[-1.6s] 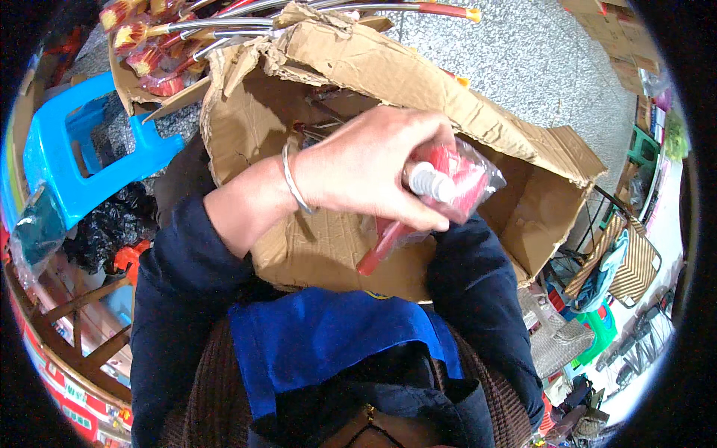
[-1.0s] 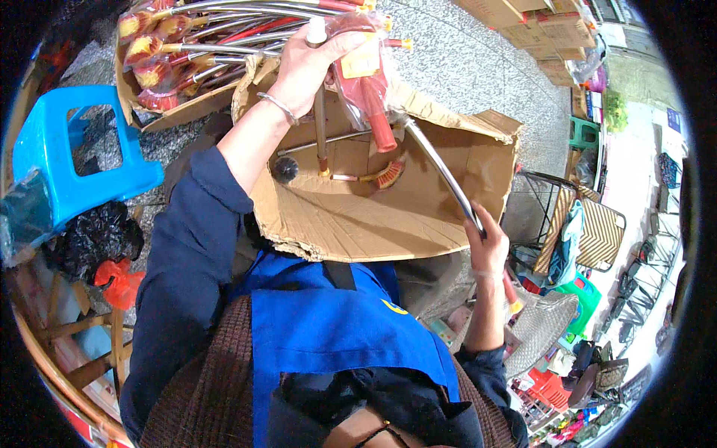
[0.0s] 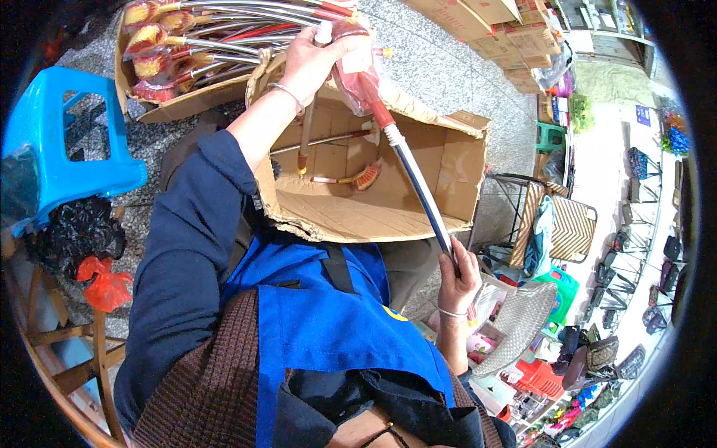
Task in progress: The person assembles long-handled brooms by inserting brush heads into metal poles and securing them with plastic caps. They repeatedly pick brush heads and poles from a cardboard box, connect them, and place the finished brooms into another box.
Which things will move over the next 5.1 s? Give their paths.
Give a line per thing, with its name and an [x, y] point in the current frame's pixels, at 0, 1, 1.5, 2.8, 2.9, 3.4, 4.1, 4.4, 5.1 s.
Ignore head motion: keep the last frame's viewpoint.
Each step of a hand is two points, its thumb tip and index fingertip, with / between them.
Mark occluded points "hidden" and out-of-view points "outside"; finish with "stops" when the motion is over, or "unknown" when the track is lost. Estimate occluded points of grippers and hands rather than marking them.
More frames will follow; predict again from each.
red brush head in plastic wrap: [356, 65] [357, 81] [360, 86] [414, 52] [452, 56] [474, 33] outside [527, 5] [544, 11]
metal pole with red grip: [435, 218] [431, 219] [437, 219] [422, 235] [439, 240] [470, 274] [481, 270] [470, 283] [493, 262]
metal pole with red grip: [307, 123] [301, 132] [297, 141] [342, 60] [342, 78] [441, 236] [464, 240] [474, 249] [452, 233]
left hand: [356, 45]/[343, 34] [359, 59]/[337, 48] [364, 65]/[344, 50] [388, 69]/[370, 26] [388, 76]/[379, 56] [498, 171]/[489, 164] [539, 155]/[520, 148] [553, 166]/[533, 160] [542, 141]/[529, 146]
right hand: [441, 259]/[454, 240] [432, 249]/[441, 237] [437, 241]/[448, 231] [414, 252]/[422, 233] [424, 259]/[433, 240] [438, 271]/[461, 262] [450, 274]/[468, 269] [446, 299]/[430, 284] [449, 264]/[465, 252]

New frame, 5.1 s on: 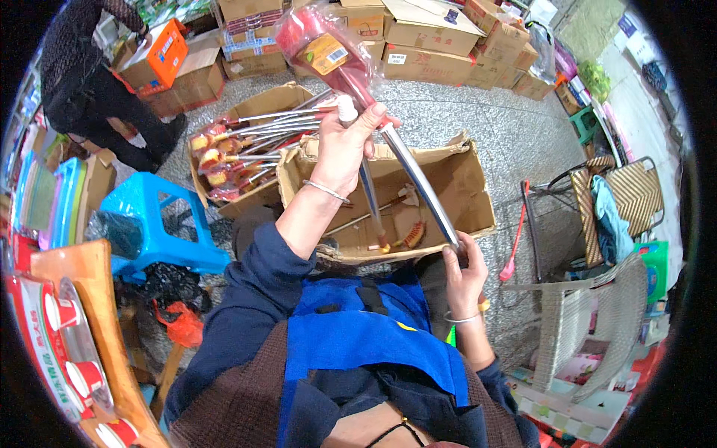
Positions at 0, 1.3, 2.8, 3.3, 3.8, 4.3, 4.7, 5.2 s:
red brush head in plastic wrap: [327, 54] [320, 58] [216, 123] hidden hidden hidden hidden hidden
metal pole with red grip: [435, 207] [386, 223] [282, 102] hidden hidden hidden hidden hidden
metal pole with red grip: [369, 190] [359, 191] [339, 175] [331, 175] [327, 156] [322, 163] [326, 162] [354, 173]
yellow brush head in plastic wrap: [412, 235] [412, 235] [412, 235] [412, 235] [412, 235] [417, 238] [386, 242] [381, 195]
left hand: [380, 105]/[386, 114] [380, 115]/[382, 117] [335, 136]/[341, 141] [341, 143]/[343, 143] [345, 154]/[343, 155] [343, 160]/[343, 160] [345, 158]/[344, 158] [368, 174]/[370, 168]
right hand: [448, 250]/[458, 233] [432, 268]/[407, 278] [386, 180]/[385, 170] [422, 202]/[423, 195] [402, 220]/[400, 217] [410, 250]/[408, 244] [384, 250]/[387, 244] [394, 210]/[393, 188]

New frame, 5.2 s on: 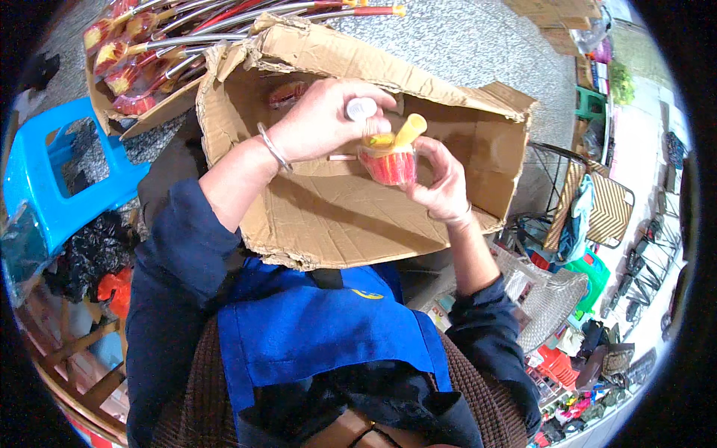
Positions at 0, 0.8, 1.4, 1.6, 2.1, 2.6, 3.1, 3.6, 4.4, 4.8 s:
metal pole with red grip: [358, 111] [393, 191] [385, 174] [383, 177] [379, 172] [378, 171] [318, 168] [308, 190] [373, 118] [359, 113]
yellow brush head in plastic wrap: [392, 159] [359, 225] [419, 182] [422, 190] [413, 177] [411, 178] [394, 179] [382, 220] hidden hidden
left hand: [387, 128]/[389, 109] [394, 208]/[401, 195] [405, 207]/[421, 182] [403, 207]/[413, 185] [402, 200]/[404, 183] [401, 197]/[397, 178] [380, 209]/[403, 200] [365, 245]/[365, 235] [391, 124]/[364, 117] [374, 111]/[355, 105]
right hand: [404, 184]/[409, 142] [375, 212]/[381, 199] [408, 214]/[428, 196] [403, 216]/[425, 200] [405, 219]/[432, 209] [396, 226]/[423, 206] [377, 217]/[393, 206] [367, 253]/[383, 250] [364, 146]/[370, 139] [346, 168]/[353, 158]

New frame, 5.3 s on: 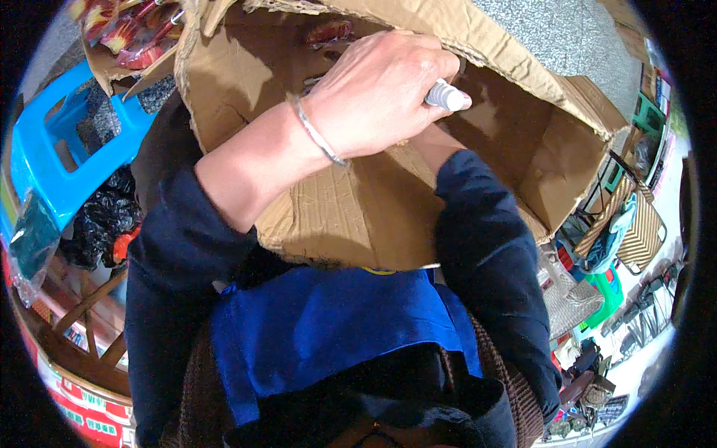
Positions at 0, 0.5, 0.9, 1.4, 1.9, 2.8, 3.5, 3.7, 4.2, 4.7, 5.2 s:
metal pole with red grip: [435, 93] [435, 74] [411, 184] [406, 235] [411, 331] [510, 365] [536, 386] [466, 393] [459, 318] [454, 314] [469, 322]
yellow brush head in plastic wrap: hidden [510, 173] [433, 231] [398, 278] [366, 356] [309, 395] [328, 375] [295, 385] [129, 209] [134, 204] [151, 212]
left hand: [459, 102]/[425, 85] [453, 107]/[441, 88] [450, 220]/[434, 197] [389, 316]/[419, 264] [328, 379]/[323, 330] [265, 425]/[181, 379] [213, 387]/[318, 228] [188, 409]/[274, 249] [87, 240]/[82, 150] [96, 236]/[90, 152] [133, 238]/[104, 152]
right hand: [392, 136]/[398, 121] [497, 193]/[508, 156] [432, 253]/[461, 228] [406, 277]/[423, 264] [467, 244]/[500, 199] [483, 399]/[451, 337] [492, 403]/[497, 376] [410, 398]/[440, 379] [454, 331]/[472, 312] [440, 319]/[457, 305] [451, 318]/[475, 318]

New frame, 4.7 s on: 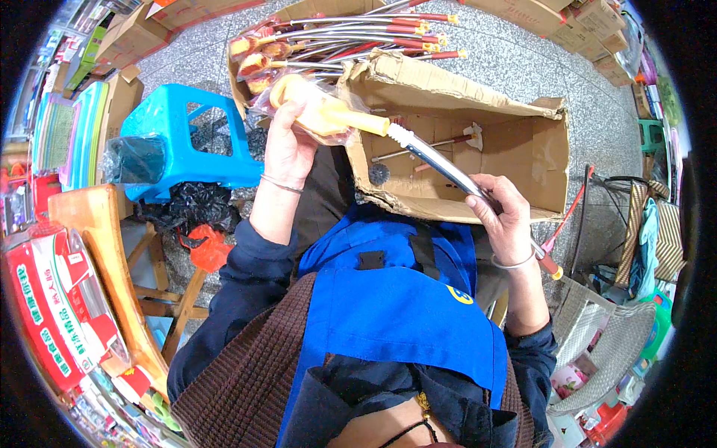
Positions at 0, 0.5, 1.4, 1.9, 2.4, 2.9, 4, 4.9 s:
metal pole with red grip: [476, 193] [489, 195] [467, 247] [472, 244] [485, 220] [466, 239] [459, 216] [444, 209]
yellow brush head in plastic wrap: [314, 110] [324, 111] [361, 121] [387, 126] [403, 90] [393, 95] [339, 81] [328, 72]
left hand: [298, 101]/[299, 86] [319, 107]/[313, 85] [367, 124]/[367, 98] [398, 133]/[392, 104] [422, 148]/[422, 126] [433, 147]/[440, 138] [366, 115]/[373, 109] [376, 109]/[387, 108]
right hand: [469, 201]/[474, 181] [478, 203]/[486, 181] [470, 246]/[456, 244] [474, 241]/[464, 240] [472, 218]/[481, 201] [461, 223]/[453, 217] [472, 250]/[478, 237] [468, 249]/[459, 257]

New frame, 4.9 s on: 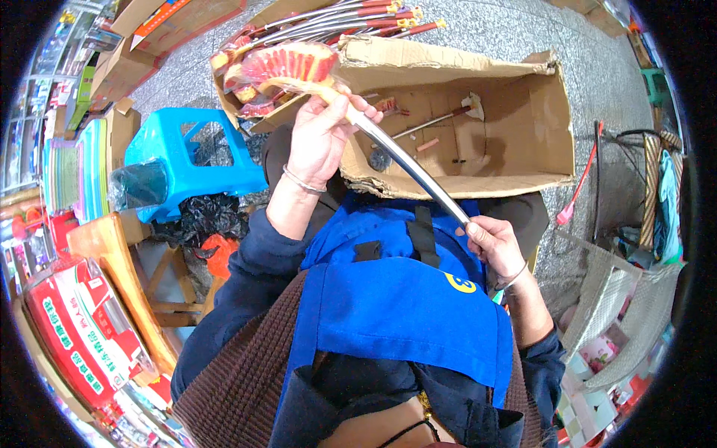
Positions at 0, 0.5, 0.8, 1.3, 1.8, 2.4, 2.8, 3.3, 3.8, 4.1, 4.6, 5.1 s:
metal pole with red grip: [431, 187] [517, 79] [458, 17] outside hidden hidden hidden hidden hidden hidden hidden hidden
yellow brush head in plastic wrap: [286, 71] outside outside hidden hidden hidden hidden hidden hidden hidden hidden hidden
red brush head in plastic wrap: [388, 108] [388, 108] [388, 108] hidden hidden hidden [412, 138] [436, 103] [525, 110] [547, 133] [518, 131] [504, 108]
left hand: [337, 97]/[350, 93] [434, 107]/[431, 92] [425, 113]/[420, 100] [396, 98]/[390, 90] [386, 66]/[384, 59] [375, 59]/[375, 54] [379, 60]/[378, 54] [392, 75]/[397, 69] [478, 140]/[478, 125] [504, 151]/[504, 139] [490, 142]/[492, 129] [476, 115]/[476, 94]
right hand: [468, 227]/[461, 235] [540, 134]/[542, 135] [467, 26]/[479, 20] outside [429, 143]/[420, 136] [412, 141]/[417, 139] [417, 148]/[420, 151] [451, 116]/[431, 119] [508, 132]/[500, 100] [531, 143]/[528, 95] [541, 114]/[512, 90] [537, 105]/[506, 90]

